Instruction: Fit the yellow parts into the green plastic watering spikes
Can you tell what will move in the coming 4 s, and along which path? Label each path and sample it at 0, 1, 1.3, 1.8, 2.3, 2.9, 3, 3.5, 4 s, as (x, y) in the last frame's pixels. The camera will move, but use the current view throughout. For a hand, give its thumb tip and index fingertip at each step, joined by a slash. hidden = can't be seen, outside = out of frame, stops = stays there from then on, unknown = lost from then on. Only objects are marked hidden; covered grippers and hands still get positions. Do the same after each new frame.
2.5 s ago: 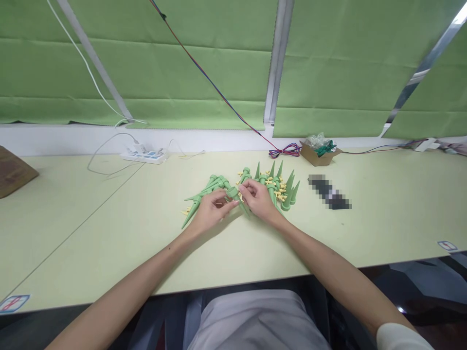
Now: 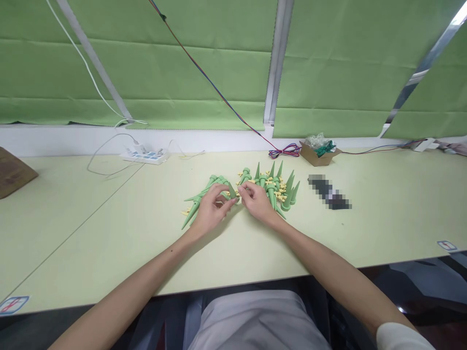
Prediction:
left hand: (237, 199)/(232, 194) (237, 194)/(232, 208) (238, 200)/(232, 199) (236, 201)/(232, 196) (228, 185)/(229, 205) (233, 193)/(231, 208) (236, 197)/(231, 207) (237, 201)/(231, 203) (236, 202)/(235, 204)

